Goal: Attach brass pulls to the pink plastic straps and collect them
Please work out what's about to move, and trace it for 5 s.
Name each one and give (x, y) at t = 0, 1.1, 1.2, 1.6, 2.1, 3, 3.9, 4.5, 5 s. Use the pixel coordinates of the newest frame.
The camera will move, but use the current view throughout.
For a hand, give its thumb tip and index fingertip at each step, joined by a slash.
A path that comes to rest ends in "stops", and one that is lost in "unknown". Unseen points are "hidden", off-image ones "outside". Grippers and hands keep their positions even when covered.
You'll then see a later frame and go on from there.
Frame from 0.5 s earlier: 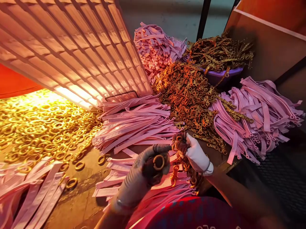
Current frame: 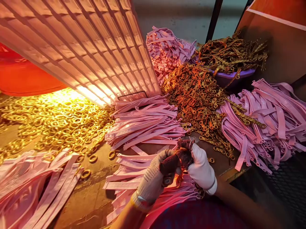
pink plastic strap: hidden hidden hidden (155, 145) (155, 158) (160, 175) (157, 181) (160, 179) (157, 167)
handful of brass rings: (167, 179) (141, 175) (139, 173) (135, 168) (133, 164) hidden hidden hidden hidden
brass ring: (181, 156) hidden hidden (165, 161) (170, 185) (171, 145) (175, 144) (178, 148) (183, 161)
left hand: (178, 155)/(177, 162) (147, 150)/(149, 154) (147, 150)/(146, 156) (140, 149)/(144, 143) (140, 146)/(147, 141) (165, 151)/(165, 157) (172, 157)/(167, 160) (174, 159)/(173, 163) (140, 179)/(143, 180)
right hand: (183, 157)/(178, 144) (154, 127)/(152, 128) (154, 127)/(152, 128) (179, 160)/(173, 159) (189, 190)/(178, 188) (182, 150)/(174, 153) (185, 153)/(177, 152) (190, 158)/(181, 156) (191, 160)/(185, 160)

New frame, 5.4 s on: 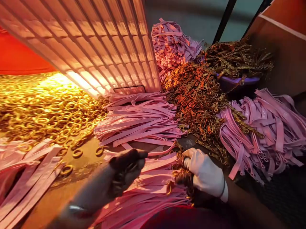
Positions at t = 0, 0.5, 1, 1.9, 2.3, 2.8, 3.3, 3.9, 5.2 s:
pink plastic strap: hidden hidden hidden hidden hidden hidden hidden (152, 180) (163, 190)
handful of brass rings: (120, 181) (157, 173) hidden hidden hidden hidden hidden hidden hidden
brass ring: hidden (168, 159) (174, 160) (175, 154) (173, 156) (167, 163) (170, 156) (173, 150) hidden
brass clasp: hidden (194, 129) (179, 153) (175, 164) (178, 153) (173, 161) (176, 152) hidden hidden
left hand: (135, 155)/(141, 153) (167, 152)/(173, 151) (173, 156)/(172, 162) (169, 158)/(166, 170) (168, 139)/(165, 145) (175, 119)/(174, 115) (170, 116)/(172, 116) (169, 154)/(165, 160) unknown
right hand: (187, 170)/(184, 170) (198, 133)/(195, 131) (175, 163)/(172, 150) (180, 171)/(176, 164) (175, 161)/(177, 167) (171, 167)/(174, 171) (179, 167)/(174, 156) (178, 152)/(177, 156) (203, 143)/(201, 141)

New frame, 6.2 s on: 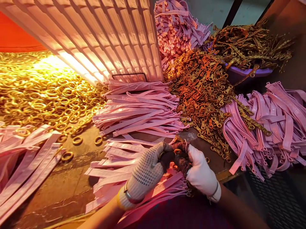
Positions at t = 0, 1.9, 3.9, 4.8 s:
pink plastic strap: hidden (159, 130) (166, 186) hidden
brass clasp: hidden hidden (208, 132) (197, 165)
left hand: (172, 153)/(173, 157) (147, 130)/(146, 131) (154, 155)/(158, 160) (198, 186)/(198, 173)
right hand: (174, 161)/(169, 150) (185, 157)/(177, 153) (210, 135)/(211, 135) (189, 189)/(177, 173)

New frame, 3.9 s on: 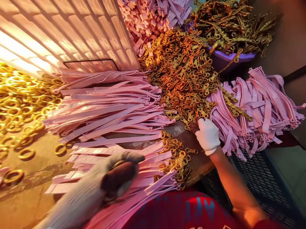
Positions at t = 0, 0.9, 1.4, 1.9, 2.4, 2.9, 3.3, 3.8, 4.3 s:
pink plastic strap: hidden hidden hidden hidden hidden hidden hidden (110, 132) (120, 165)
handful of brass rings: hidden hidden hidden hidden (152, 210) (136, 206) (120, 202) (93, 200) (87, 201)
brass ring: hidden hidden (189, 162) (176, 154) (169, 172) (173, 159) (152, 157) (132, 130) hidden
brass clasp: (195, 124) (180, 165) (197, 159) (184, 152) hidden hidden hidden hidden hidden
left hand: (133, 158)/(141, 161) (183, 186)/(184, 171) (184, 169)/(181, 158) (173, 163)/(168, 169) (172, 171)/(165, 190) (165, 168)/(158, 182) (136, 160)/(132, 174) (101, 158)/(112, 153) (93, 162)/(98, 155)
right hand: (198, 127)/(198, 126) (171, 195)/(159, 177) (189, 167)/(186, 151) (175, 160)/(171, 148) (173, 176)/(166, 171) (173, 170)/(173, 167) (148, 168)/(154, 163) (133, 130)/(140, 129) unknown

